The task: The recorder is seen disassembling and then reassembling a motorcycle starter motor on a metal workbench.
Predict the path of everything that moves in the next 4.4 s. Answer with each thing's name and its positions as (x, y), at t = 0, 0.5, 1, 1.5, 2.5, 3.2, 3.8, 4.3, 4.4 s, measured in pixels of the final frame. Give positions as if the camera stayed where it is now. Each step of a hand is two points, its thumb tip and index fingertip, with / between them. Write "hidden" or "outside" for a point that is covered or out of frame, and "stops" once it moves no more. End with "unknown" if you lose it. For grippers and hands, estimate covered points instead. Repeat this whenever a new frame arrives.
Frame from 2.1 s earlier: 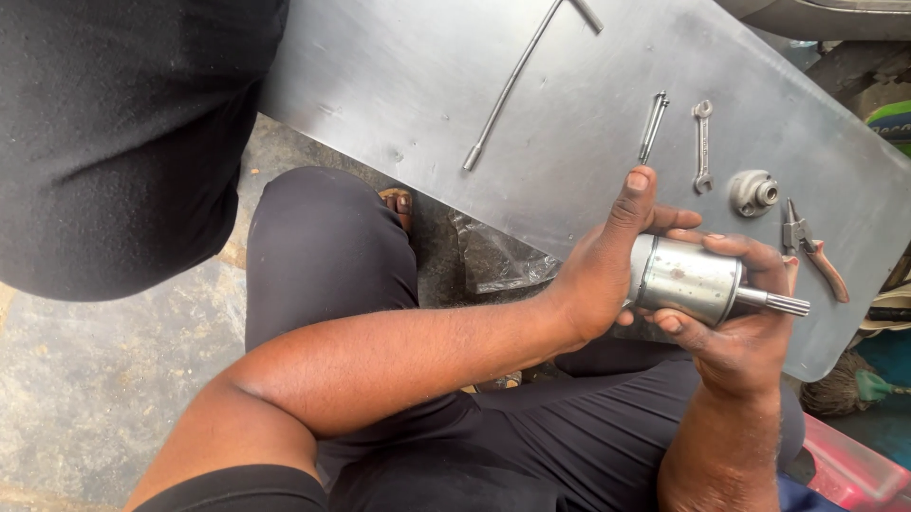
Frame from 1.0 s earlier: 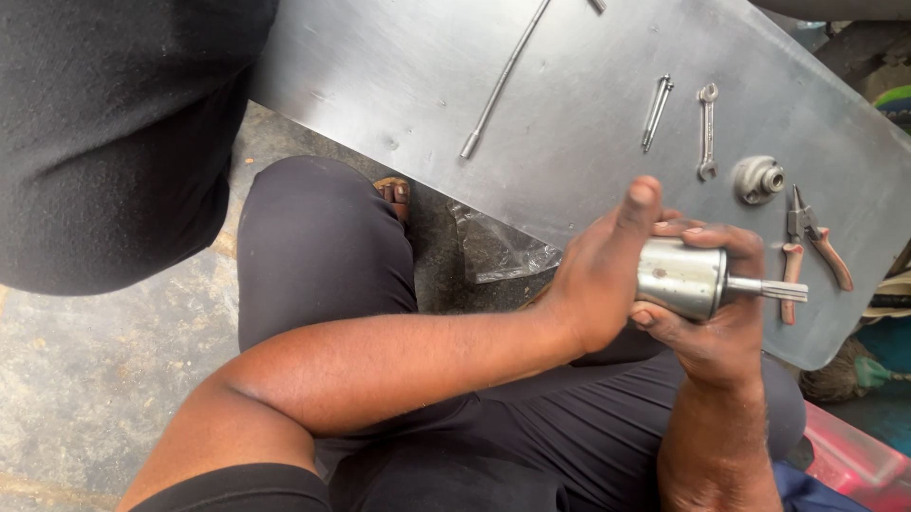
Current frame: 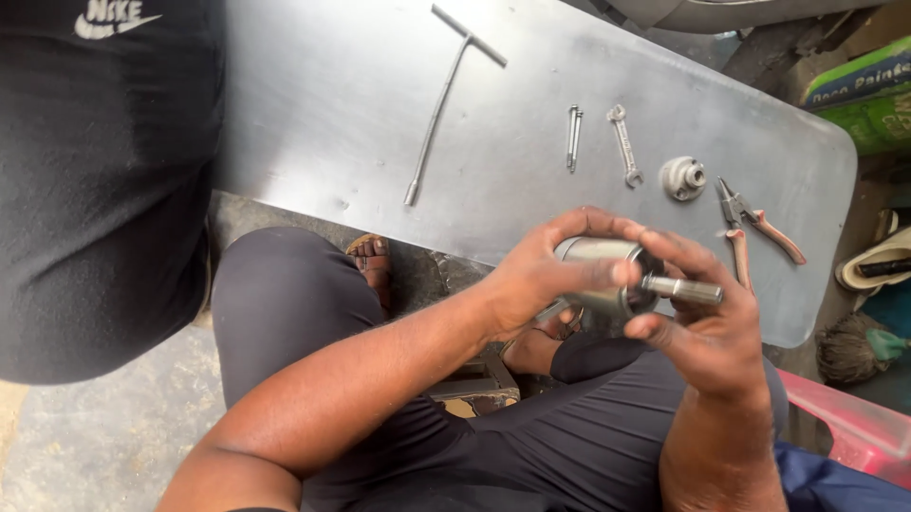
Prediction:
cylindrical metal starter motor body: (605, 279) (591, 266) (595, 263) (561, 184) (568, 192) (591, 223) (596, 244) (593, 257) (592, 258)
round grey motor end cap: (682, 178) (682, 178) (682, 178) (681, 183) (724, 201) (699, 223) (650, 269) (641, 273) (638, 273)
left hand: (634, 274)/(627, 233) (613, 269)/(610, 237) (629, 267)/(610, 241) (540, 164)/(548, 141) (560, 170)/(558, 155) (595, 203)/(593, 190) (607, 238)/(612, 210) (606, 239)/(612, 227) (605, 233)/(610, 224)
right hand: (635, 324)/(654, 235) (631, 299)/(655, 258) (634, 295)/(655, 253) (667, 201)/(710, 157) (735, 195)/(735, 166) (687, 260)/(748, 182) (644, 312)/(707, 238) (640, 316)/(673, 252) (632, 316)/(662, 253)

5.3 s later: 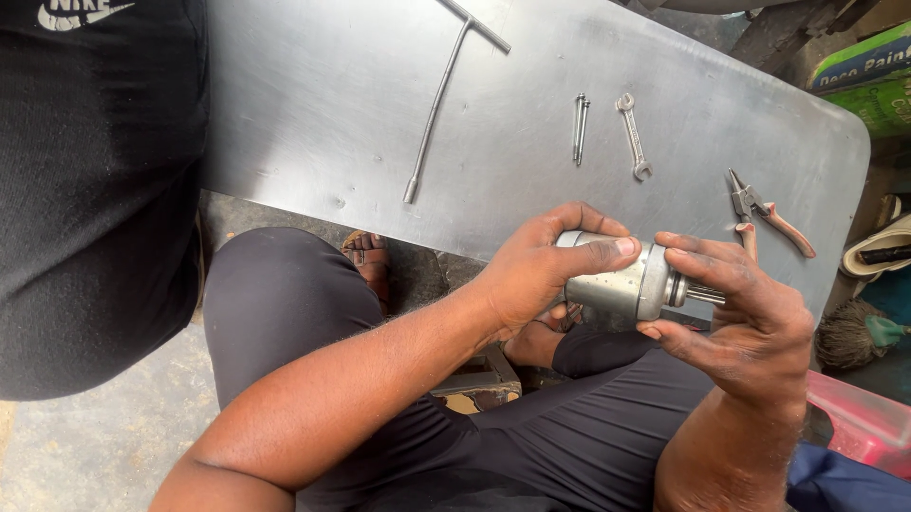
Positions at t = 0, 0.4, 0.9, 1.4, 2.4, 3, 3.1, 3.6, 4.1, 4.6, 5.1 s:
cylindrical metal starter motor body: (605, 279) (608, 279) (599, 281) (620, 263) (662, 294) (625, 198) (579, 136) (554, 137) (589, 157) (595, 197) (592, 193)
round grey motor end cap: (655, 283) (660, 285) (644, 312) (646, 286) (665, 351) (635, 241) (587, 162) (563, 114) (604, 141) (615, 154) (614, 151)
long steel bolt: (584, 131) (584, 131) (584, 131) (584, 131) (584, 131) (584, 131) (584, 131) (610, 115) (716, 202) (642, 186) (635, 181)
left hand: (628, 242)/(618, 241) (634, 247)/(623, 242) (601, 198)/(592, 209) (660, 329)/(634, 214) (620, 420)/(677, 195) (662, 289)/(579, 71) (589, 184)/(561, 44) (530, 99)/(564, 67) (573, 126)/(601, 99) (581, 120)/(612, 136) (606, 135)/(600, 140)
right hand: (645, 333)/(678, 254) (645, 338)/(681, 257) (590, 332)/(638, 269) (595, 322)/(657, 241) (709, 368)/(706, 215) (701, 213)/(701, 162) (644, 171)/(653, 148) (599, 124)/(613, 108) (749, 218)/(818, 199) (649, 198)/(659, 179) (642, 192)/(666, 168)

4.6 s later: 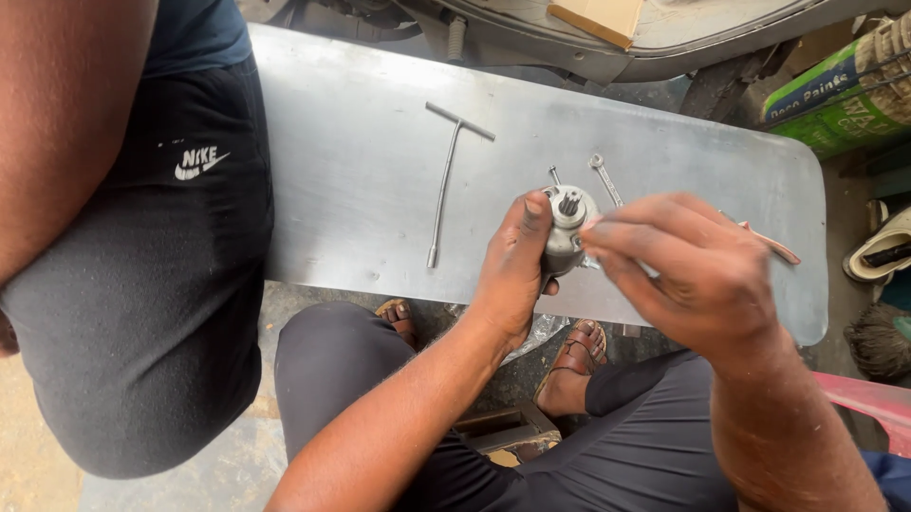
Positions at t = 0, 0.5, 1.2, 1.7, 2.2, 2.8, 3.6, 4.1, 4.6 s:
cylindrical metal starter motor body: (561, 252) (560, 249) (574, 267) (568, 271) (567, 270) (567, 275) (574, 274) (578, 254) (584, 257)
round grey motor end cap: (568, 218) (568, 215) (583, 226) (576, 234) (574, 232) (576, 241) (589, 243) (604, 250) (611, 267)
long steel bolt: (582, 238) (583, 235) (596, 237) (587, 237) (583, 241) (587, 253) (598, 262) (613, 275) (628, 256)
long steel bolt: (554, 176) (554, 176) (554, 176) (554, 176) (554, 176) (554, 176) (577, 214) (594, 224) hidden
left hand: (532, 200)/(567, 204) (554, 207)/(559, 208) (558, 205)/(575, 223) (552, 208)/(579, 244) (550, 205)/(573, 237) (554, 216)/(571, 240) (562, 224)/(585, 236) (593, 244)/(585, 225) (615, 300)/(597, 229)
right hand: (592, 245)/(592, 231) (592, 242)/(604, 222) (605, 241)/(611, 223) (594, 237)/(594, 215) (591, 247)/(585, 227) (590, 257)/(604, 246) (606, 281)/(600, 256) (621, 295)/(648, 263) (636, 273)/(644, 252)

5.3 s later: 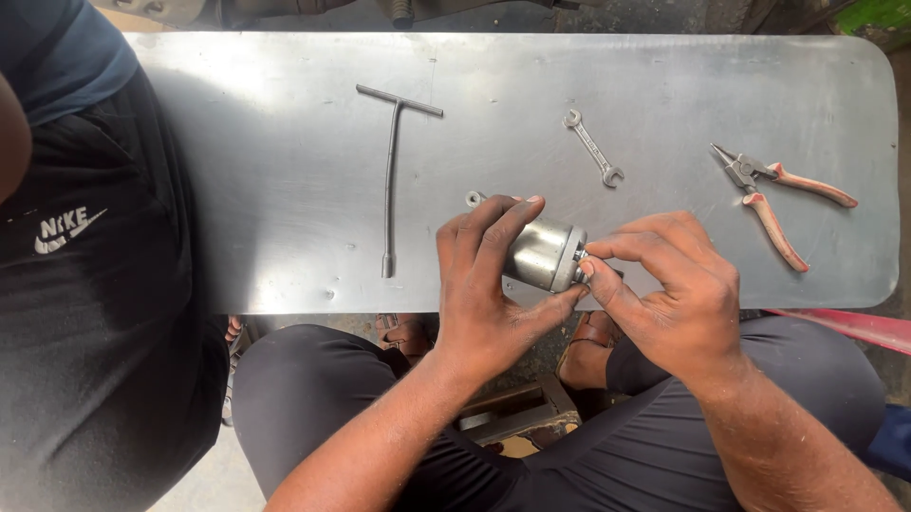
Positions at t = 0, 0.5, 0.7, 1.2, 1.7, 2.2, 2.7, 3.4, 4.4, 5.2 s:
round grey motor end cap: (569, 260) (571, 263) (571, 263) (572, 262) (573, 266) (577, 265) (577, 265) (578, 266) (575, 264) (576, 286)
left hand: (581, 287)/(535, 205) (580, 286)/(538, 206) (583, 289)/(539, 208) (581, 289)/(534, 207) (583, 289)/(540, 211) (584, 287)/(544, 211) (584, 292)/(540, 211) (587, 292)/(545, 214) (582, 288)/(535, 207) (432, 228)/(511, 181)
right hand: (585, 262)/(598, 249) (587, 268)/(600, 253) (585, 259)/(597, 255) (586, 266)/(602, 252) (585, 269)/(601, 260) (589, 262)/(608, 253) (584, 271)/(608, 254) (588, 264)/(603, 262) (585, 284)/(596, 206) (531, 314)/(574, 217)

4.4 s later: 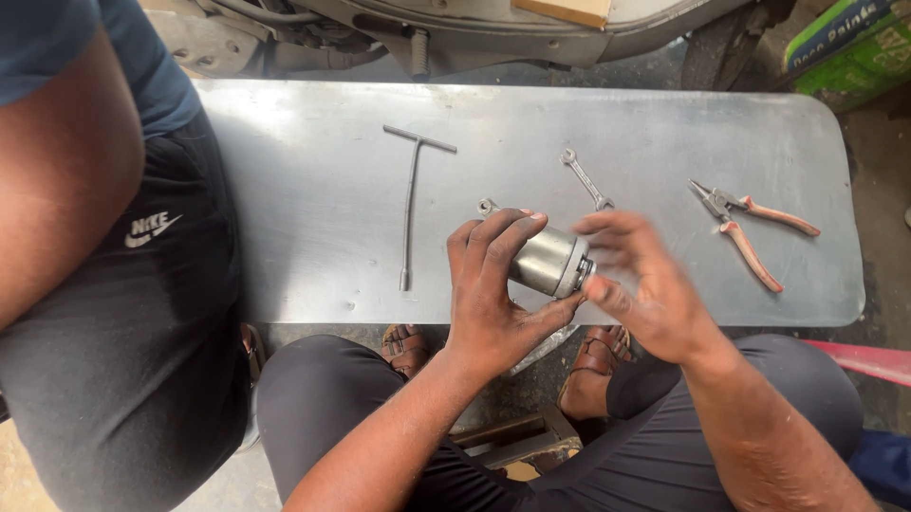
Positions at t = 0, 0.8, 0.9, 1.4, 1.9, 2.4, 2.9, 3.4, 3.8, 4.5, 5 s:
cylindrical metal starter motor body: (542, 260) (534, 261) (513, 266) (408, 222) (352, 214) (400, 220) (400, 222) (385, 220) (403, 221) (381, 220) (392, 219)
round grey motor end cap: (574, 269) (575, 289) (551, 295) (444, 249) (394, 240) (434, 247) (433, 249) (423, 241) (437, 244) (419, 240) (430, 238)
long steel bolt: (585, 266) hidden hidden hidden hidden (446, 259) (439, 260) (435, 245) (444, 251) (427, 245) (433, 247)
T-handle socket wrench: (408, 212) (408, 212) (408, 212) (436, 157) (484, 200) (528, 312) (516, 310) (539, 301) (538, 307) (537, 290) (545, 305)
left hand: (582, 293)/(538, 219) (454, 237)/(518, 204) (441, 238)/(505, 203) (337, 196)/(409, 180) (278, 200)/(346, 171) (330, 196)/(398, 182) (328, 201)/(393, 179) (310, 207)/(372, 177) (334, 205)/(390, 183) (308, 210)/(372, 181) (324, 212)/(380, 183)
right hand: (583, 285)/(590, 223) (538, 314)/(572, 232) (509, 319)/(550, 241) (491, 198)/(474, 176) (510, 217)/(506, 194) (574, 376)/(573, 335) (575, 376)/(578, 343) (663, 347)/(640, 312) (640, 386)/(650, 333) (642, 351)/(645, 340) (643, 351)/(664, 332)

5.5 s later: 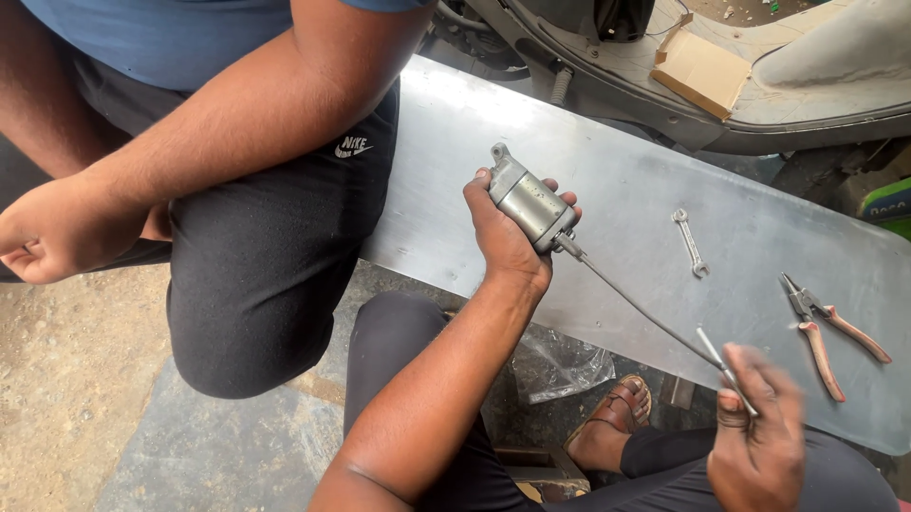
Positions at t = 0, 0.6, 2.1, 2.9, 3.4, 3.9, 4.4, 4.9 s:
cylindrical metal starter motor body: (530, 205) (542, 209) (538, 213) (542, 213) (562, 221) (586, 211) (560, 217) (557, 213)
round grey motor end cap: (555, 232) (567, 238) (562, 239) (565, 240) (583, 254) (600, 250) (578, 245) (575, 237)
T-handle socket wrench: (641, 310) (643, 318) (641, 330) (641, 325) (635, 343) (701, 304) (608, 349) (616, 327)
left hand: (482, 177)/(527, 174) (493, 179)/(546, 179) (492, 180)/(539, 182) (500, 180)/(537, 182) (517, 183)/(566, 186) (595, 209)/(569, 163) (548, 168)/(560, 181) (552, 170)/(544, 181)
right hand: (732, 388)/(752, 361) (733, 383)/(756, 357) (725, 407)/(749, 387) (698, 412)/(715, 395) (675, 421)/(647, 387) (695, 387)/(688, 349) (635, 405)/(636, 373) (655, 389)/(681, 360)

